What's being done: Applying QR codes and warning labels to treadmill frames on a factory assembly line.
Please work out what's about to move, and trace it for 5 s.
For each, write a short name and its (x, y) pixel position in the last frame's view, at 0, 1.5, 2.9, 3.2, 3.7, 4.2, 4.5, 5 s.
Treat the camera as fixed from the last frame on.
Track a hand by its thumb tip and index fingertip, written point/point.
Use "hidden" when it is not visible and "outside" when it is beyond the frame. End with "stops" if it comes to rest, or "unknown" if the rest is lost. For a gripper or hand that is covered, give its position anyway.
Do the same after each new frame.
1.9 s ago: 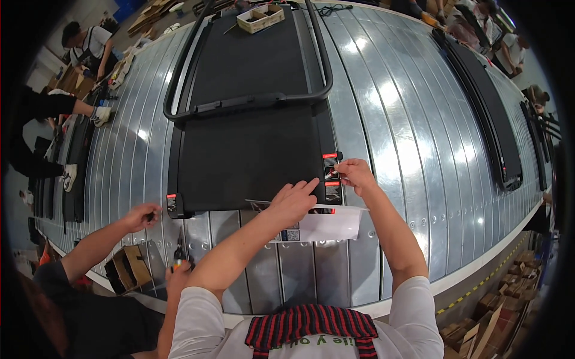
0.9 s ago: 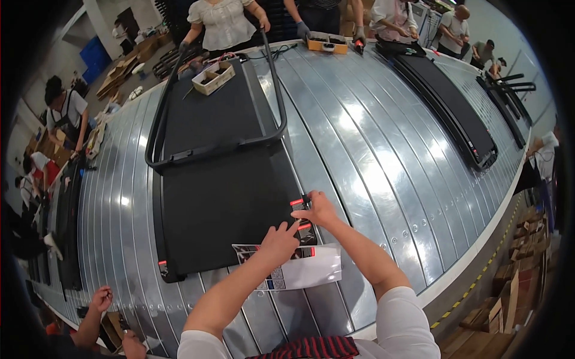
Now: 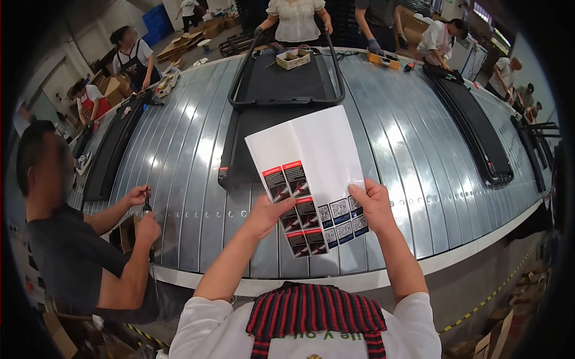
white sheets of warning and QR stickers: (307, 180) (344, 239) (276, 214) (306, 220) (321, 230) (307, 232) (243, 227) (209, 215)
left hand: (294, 199)/(299, 190) (359, 275)/(360, 251) (271, 246)/(273, 236) (304, 240)/(305, 243) (314, 248)/(309, 248) (294, 249)/(290, 247) (240, 246)/(241, 242) (206, 232)/(210, 229)
right hand: (351, 187)/(346, 184) (377, 262)/(375, 254) (345, 235)/(342, 237) (305, 260)/(307, 258) (322, 254)/(321, 251) (298, 256)/(297, 254) (235, 257)/(232, 255) (199, 236)/(195, 228)

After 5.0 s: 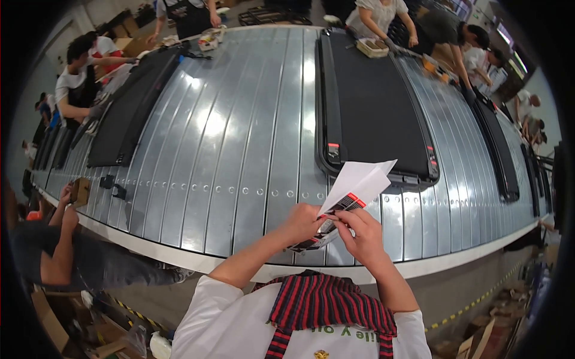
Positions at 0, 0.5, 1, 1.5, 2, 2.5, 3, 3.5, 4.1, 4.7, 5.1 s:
white sheets of warning and QR stickers: (346, 199) (328, 196) (284, 220) (312, 186) (317, 179) stops
white and blue QR code sticker: hidden hidden (353, 164) (334, 141) stops
left hand: (328, 218)/(328, 214) (315, 211)/(312, 210) (281, 204)/(278, 204) (308, 172)/(310, 171) (315, 163)/(318, 162) (316, 163)/(318, 161) (318, 162)/(320, 162) (317, 163)/(319, 161) (320, 161)/(320, 160) (315, 164)/(315, 163) (314, 165)/(314, 162)
right hand: (340, 224)/(339, 215) (332, 223)/(333, 221) (360, 170)/(361, 172) (339, 142)/(340, 145) (339, 142)/(340, 145) (339, 142)/(340, 145) (339, 142)/(341, 145) (340, 143)/(341, 145) (342, 141)/(342, 143) (339, 142)/(339, 144) (338, 143)/(338, 145)

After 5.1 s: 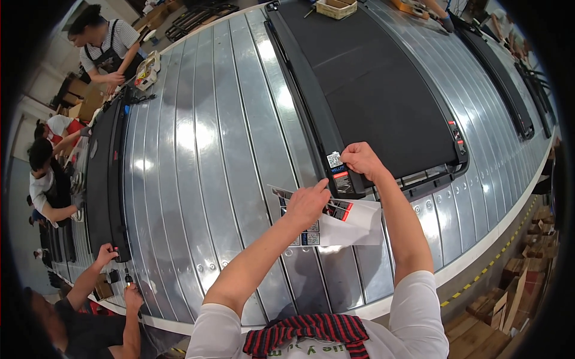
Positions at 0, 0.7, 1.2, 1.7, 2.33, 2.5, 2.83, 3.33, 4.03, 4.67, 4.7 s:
white sheets of warning and QR stickers: (331, 222) (334, 220) (329, 218) (291, 236) (232, 297) (240, 313) (263, 309) (325, 303) (302, 327) (263, 320) (259, 323)
left hand: (321, 202)/(320, 198) (321, 197)/(323, 194) (324, 196)/(323, 193) (260, 255)/(265, 247) (218, 304)/(225, 298) (236, 317)/(242, 310) (255, 322)/(258, 310) (316, 313)/(320, 298) (282, 337)/(281, 320) (231, 314)/(246, 309) (226, 316)/(242, 311)
right hand: (342, 159)/(342, 161) (343, 157)/(344, 159) (342, 159)/(344, 155) (329, 176)/(332, 157) (268, 314)/(273, 302) (251, 329)/(255, 317) (278, 324)/(277, 315) (341, 318)/(335, 311) (345, 306)/(343, 281) (280, 330)/(276, 315) (276, 330)/(273, 314)

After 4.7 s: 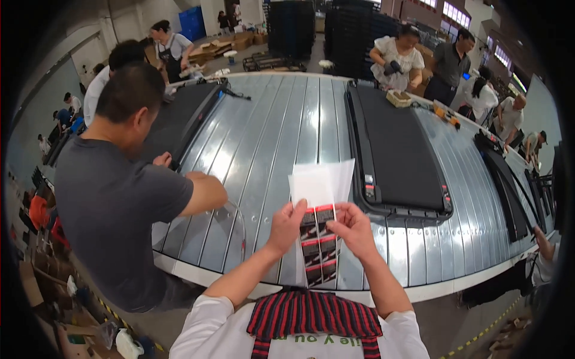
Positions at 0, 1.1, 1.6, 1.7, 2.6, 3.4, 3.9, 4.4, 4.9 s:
white sheets of warning and QR stickers: (319, 220) (298, 223) (287, 206) (283, 207) (261, 205) (259, 201) (257, 208) (229, 231) (224, 245)
red and black warning label: hidden hidden (286, 223) (284, 224) (275, 226) (239, 212) (237, 202) (235, 190) (233, 178)
left hand: (303, 202)/(307, 213) (284, 205)/(292, 209) (280, 210)/(279, 217) (279, 210)/(278, 217) (266, 213)/(265, 217) (250, 200)/(255, 210) (249, 214)/(249, 218) (222, 220)/(230, 219) (222, 230)/(226, 226)
right hand: (329, 227)/(332, 212) (305, 220)/(305, 212) (284, 230)/(289, 222) (284, 228)/(287, 222) (277, 223)/(277, 224) (247, 221)/(246, 215) (244, 225)/(239, 219) (264, 210)/(258, 177) (239, 220)/(237, 184)

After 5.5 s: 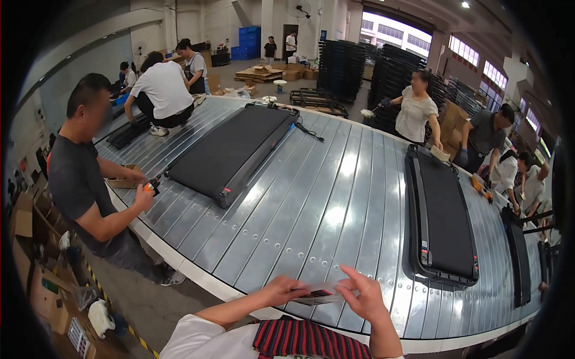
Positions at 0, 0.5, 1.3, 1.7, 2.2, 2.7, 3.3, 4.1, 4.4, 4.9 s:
white sheets of warning and QR stickers: (316, 293) (308, 297) (208, 316) (176, 318) (188, 283) (196, 265) (198, 241) (214, 210) stops
red and black warning label: (339, 259) (321, 276) (217, 298) (206, 274) (196, 247) (221, 238) (221, 231) (243, 193) stops
left hand: (307, 294)/(307, 290) (296, 300)/(300, 294) (202, 318)/(205, 311) (171, 323)/(175, 317) (169, 286)/(177, 279) (183, 256)/(190, 256) (189, 225)/(194, 226) (213, 203)/(216, 203) stops
right hand: (341, 289)/(344, 267) (330, 303)/(328, 281) (238, 313)/(216, 297) (194, 308)/(182, 291) (202, 258)/(201, 251) (224, 245)/(227, 242) (225, 231)/(226, 233) (246, 192)/(247, 194) stops

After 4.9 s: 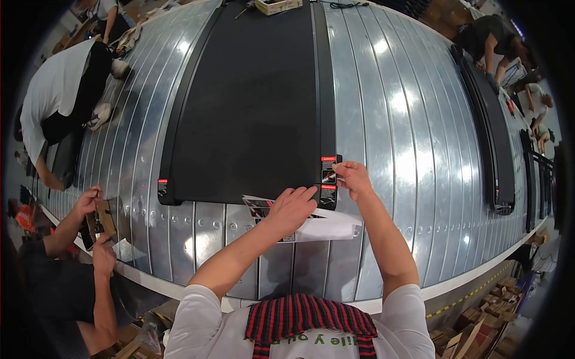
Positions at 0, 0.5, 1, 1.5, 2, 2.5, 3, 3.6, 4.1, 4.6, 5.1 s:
white sheets of warning and QR stickers: (310, 224) (311, 223) (309, 225) (308, 225) (304, 224) (304, 224) (301, 225) (300, 234) (211, 238) (178, 258) (131, 254)
left hand: (305, 211)/(306, 208) (310, 204)/(312, 202) (311, 204)/(313, 201) (312, 204)/(314, 200) (314, 206)/(316, 200) (314, 205)/(315, 200) (311, 203)/(314, 200) (278, 230)/(283, 222) (194, 254)/(197, 239) (167, 274)/(175, 252) (145, 286)/(153, 265)
right hand: (332, 166)/(334, 167) (333, 166)/(335, 167) (334, 165)/(335, 167) (332, 167)/(338, 168) (334, 166)/(338, 169) (334, 166)/(338, 170) (323, 167)/(340, 161) (317, 170)/(339, 158) (312, 190)/(310, 185) (210, 289)/(219, 264) (168, 305)/(169, 297)

